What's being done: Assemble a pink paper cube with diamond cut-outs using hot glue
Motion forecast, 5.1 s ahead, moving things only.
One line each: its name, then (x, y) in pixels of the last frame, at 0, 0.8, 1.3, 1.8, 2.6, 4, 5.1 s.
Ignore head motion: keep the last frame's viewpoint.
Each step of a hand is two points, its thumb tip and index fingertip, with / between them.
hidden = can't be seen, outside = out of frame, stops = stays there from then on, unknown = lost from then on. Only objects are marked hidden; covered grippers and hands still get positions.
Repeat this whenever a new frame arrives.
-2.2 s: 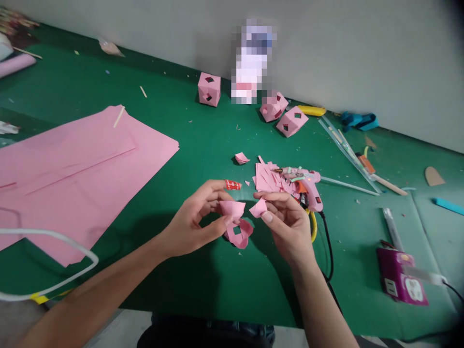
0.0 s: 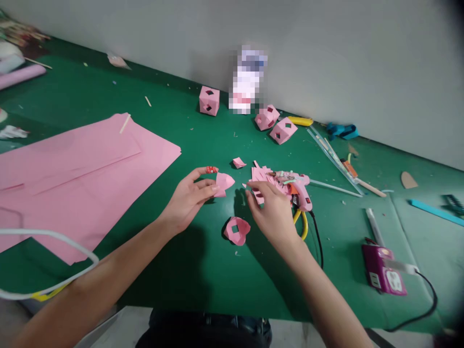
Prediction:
pink folded paper corner piece: (220, 189) (216, 187) (221, 199) (227, 208) (229, 220) (228, 215) (227, 211)
pink folded paper corner piece: (227, 181) (223, 178) (229, 192) hidden hidden hidden hidden
pink folded paper corner piece: (239, 162) (237, 176) (245, 202) (247, 210) (244, 217) (241, 215) (254, 206)
left hand: (222, 187)/(216, 172) (218, 183)/(213, 169) (223, 196)/(223, 179) (226, 210)/(228, 196) (230, 227)/(233, 210) (227, 224)/(228, 205) (226, 220)/(226, 202)
right hand: (249, 190)/(244, 185) (231, 175)/(237, 177) (249, 195)/(236, 191) (249, 206)/(244, 195) (250, 215)/(242, 203) (241, 222)/(241, 205) (259, 202)/(261, 198)

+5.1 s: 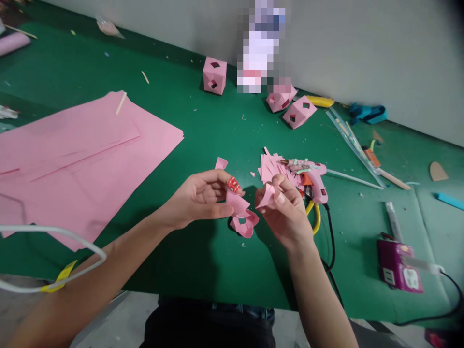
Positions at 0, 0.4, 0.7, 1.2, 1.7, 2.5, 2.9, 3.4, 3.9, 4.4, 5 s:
pink folded paper corner piece: (236, 202) (237, 197) (238, 199) (238, 202) (238, 200) (238, 200) (237, 199) (238, 199) (232, 188) (234, 202) (228, 198)
pink folded paper corner piece: (267, 197) (261, 193) (260, 193) (258, 198) (255, 199) (255, 200) (256, 200) (254, 200) (248, 188) (250, 201) (272, 204)
left hand: (235, 213)/(234, 192) (241, 212)/(237, 188) (241, 211)/(236, 190) (240, 216)/(237, 193) (240, 216)/(235, 191) (239, 213)/(236, 190) (238, 213)/(235, 189) (237, 212)/(234, 188) (233, 192)/(230, 175) (238, 214)/(238, 189) (227, 211)/(230, 189)
right hand: (273, 194)/(274, 188) (269, 187)/(263, 178) (268, 189)/(261, 177) (266, 193)/(261, 183) (259, 196)/(256, 186) (257, 197)/(256, 187) (258, 198)/(257, 186) (259, 196)/(253, 186) (255, 193)/(256, 178) (245, 212)/(251, 185) (277, 213)/(272, 192)

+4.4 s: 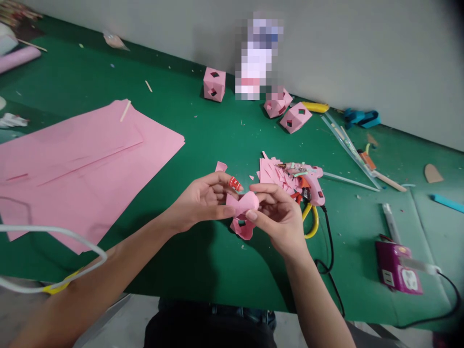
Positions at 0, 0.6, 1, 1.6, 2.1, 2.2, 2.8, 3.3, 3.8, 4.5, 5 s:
pink folded paper corner piece: (233, 204) (228, 201) (228, 196) (236, 207) (236, 207) (235, 207) (233, 207) (233, 207) (233, 203) (200, 164) (215, 186)
pink folded paper corner piece: (238, 205) (239, 208) (239, 204) hidden hidden hidden hidden hidden hidden (211, 167) (230, 189)
pink folded paper corner piece: (248, 203) (269, 205) (258, 200) (257, 208) (253, 208) (253, 208) (248, 209) (249, 208) (248, 198) (202, 154) (219, 173)
pink folded paper corner piece: (221, 167) (221, 167) (221, 167) (221, 167) (221, 167) (221, 167) (221, 167) (221, 167) (221, 167) (221, 168) (261, 185)
left hand: (237, 215)/(237, 192) (227, 213)/(229, 192) (229, 205)/(231, 186) (239, 219)/(239, 191) (239, 221)/(239, 193) (240, 220)/(239, 193) (238, 224)/(238, 194) (239, 224)/(239, 193) (237, 213)/(237, 180) (212, 165)/(203, 147) (223, 182)/(220, 163)
right hand: (244, 213)/(249, 188) (273, 214)/(269, 194) (265, 206)/(266, 178) (265, 208)/(260, 199) (254, 209)/(254, 200) (253, 210)/(253, 200) (248, 212)/(247, 200) (248, 211)/(247, 198) (264, 203)/(258, 176) (224, 175)/(224, 162) (257, 182)/(256, 176)

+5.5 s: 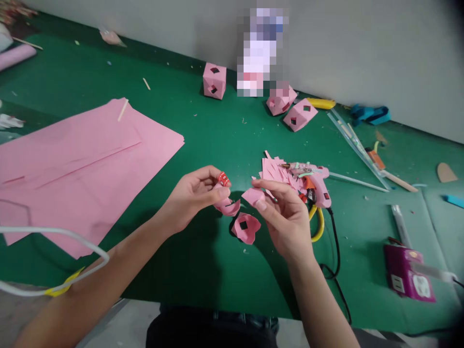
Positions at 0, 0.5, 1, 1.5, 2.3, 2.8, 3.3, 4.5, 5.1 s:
pink folded paper corner piece: (221, 201) (220, 207) (224, 201) (227, 199) (230, 202) (231, 203) (231, 204) (230, 206) (232, 210)
pink folded paper corner piece: (232, 209) (231, 214) (234, 206) (239, 202) (243, 202) (244, 203) (241, 208) hidden hidden
pink folded paper corner piece: (221, 191) (218, 193) (224, 190) (227, 191) (229, 194) (229, 194) (231, 196) (231, 198) (232, 202)
pink folded paper corner piece: (253, 196) (247, 198) (249, 199) (254, 200) (261, 197) (264, 196) (254, 202) (251, 205) (251, 208)
left hand: (233, 190)/(226, 186) (226, 182)/(233, 186) (235, 193)/(232, 173) (233, 197)/(229, 171) (235, 204)/(231, 176) (235, 203)/(231, 177) (237, 204)/(234, 179) (239, 210)/(235, 181) (240, 216)/(237, 184)
right hand: (257, 201)/(260, 186) (250, 205)/(254, 192) (250, 207)/(255, 196) (253, 208)/(260, 192) (264, 197)/(265, 179) (268, 195)/(265, 179) (257, 202)/(257, 186) (251, 210)/(254, 190) (252, 211)/(252, 191)

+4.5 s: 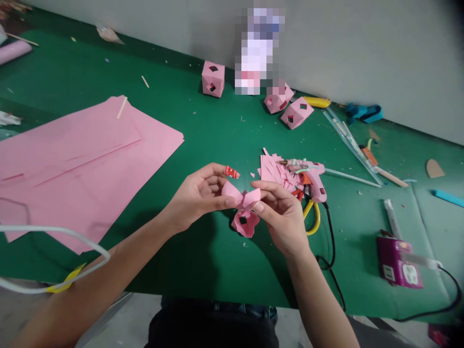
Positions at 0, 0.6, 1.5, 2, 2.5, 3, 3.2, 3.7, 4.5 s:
pink folded paper corner piece: (231, 200) (232, 203) hidden hidden hidden (231, 210) (233, 196) (229, 204) (229, 198)
pink folded paper corner piece: hidden hidden hidden hidden hidden (237, 218) (243, 207) (242, 218) (240, 214)
pink folded paper corner piece: (231, 192) (233, 195) (233, 197) (232, 196) (232, 194) (238, 193) (243, 184) (240, 191) (242, 188)
pink folded paper corner piece: (251, 198) (251, 201) (247, 207) (245, 206) (244, 205) (247, 208) (254, 196) (254, 203) (253, 204)
left hand: (239, 203)/(235, 177) (240, 208)/(236, 179) (240, 211)/(237, 181) (238, 204)/(236, 178) (241, 203)/(237, 177) (237, 200)/(239, 173) (247, 219)/(242, 172) (244, 222)/(245, 182) (242, 213)/(246, 179)
right hand: (250, 203)/(253, 184) (252, 204)/(251, 186) (245, 213)/(244, 193) (239, 214)/(242, 199) (238, 210)/(242, 201) (248, 211)/(245, 190) (257, 198)/(254, 177) (254, 205)/(251, 185) (251, 208)/(256, 200)

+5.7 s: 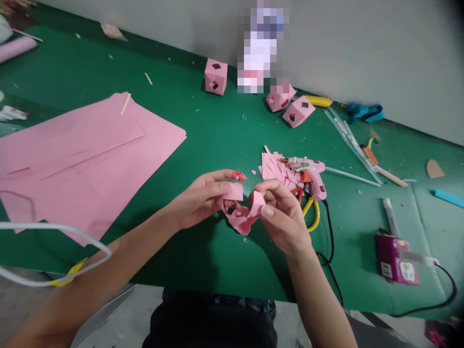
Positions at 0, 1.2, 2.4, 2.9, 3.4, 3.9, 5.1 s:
pink folded paper corner piece: (227, 206) (225, 202) hidden (220, 185) (221, 191) (221, 192) (231, 200)
pink folded paper corner piece: (239, 216) (235, 209) (230, 204) (231, 201) hidden hidden (239, 204)
pink folded paper corner piece: (233, 191) (229, 191) (224, 188) (226, 175) (231, 183) (232, 184) (233, 189)
pink folded paper corner piece: (257, 203) (255, 202) (247, 198) (259, 189) (253, 202) (247, 201) (250, 199)
left hand: (235, 185)/(243, 181) (231, 178)/(236, 176) (236, 192)/(233, 189) (235, 201)/(235, 170) (242, 209)/(240, 175) (242, 203)/(241, 176) (235, 185)/(237, 179)
right hand: (259, 208)/(256, 190) (254, 206)/(260, 201) (250, 196)/(249, 196) (264, 184)/(258, 173) (262, 191)/(257, 190) (254, 191)/(253, 191) (254, 196)/(254, 187)

